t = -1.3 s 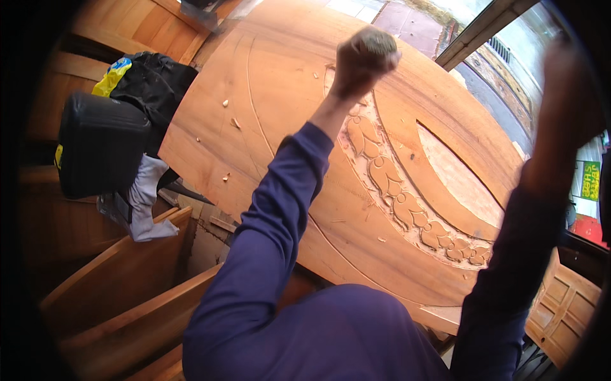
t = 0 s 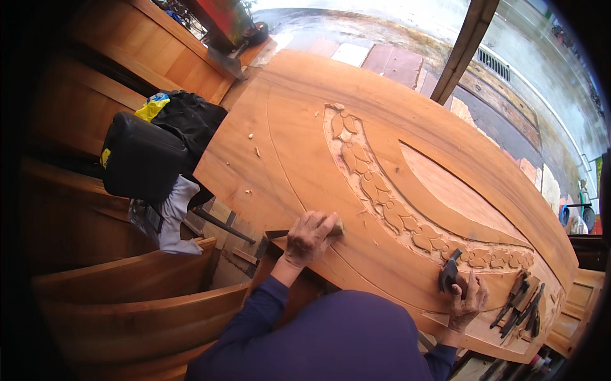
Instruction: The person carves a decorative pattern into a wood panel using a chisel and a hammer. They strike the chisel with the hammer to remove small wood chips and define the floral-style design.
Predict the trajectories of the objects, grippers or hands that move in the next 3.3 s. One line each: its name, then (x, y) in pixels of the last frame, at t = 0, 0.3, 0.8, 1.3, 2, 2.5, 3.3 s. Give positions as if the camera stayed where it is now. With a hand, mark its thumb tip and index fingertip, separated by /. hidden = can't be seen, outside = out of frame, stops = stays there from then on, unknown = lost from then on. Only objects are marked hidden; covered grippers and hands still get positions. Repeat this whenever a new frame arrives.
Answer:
wooden-handled chisel: (333, 230) (330, 221) (332, 218) (330, 220) (334, 220) (336, 217) (501, 264)
claw hammer with wooden handle: (452, 274) (451, 277) (451, 275) (451, 277) (454, 274) (454, 278) (465, 290)
left hand: (335, 236)/(335, 215) (341, 228)/(332, 205) (343, 225)/(332, 203) (341, 226)/(332, 203) (344, 228)/(334, 203) (344, 223)/(337, 202) (498, 274)/(510, 243)
right hand: (457, 285)/(475, 273) (465, 285)/(480, 272) (469, 283)/(481, 270) (469, 282)/(480, 271) (471, 281)/(481, 272) (471, 282)/(480, 274) (426, 350)/(442, 347)

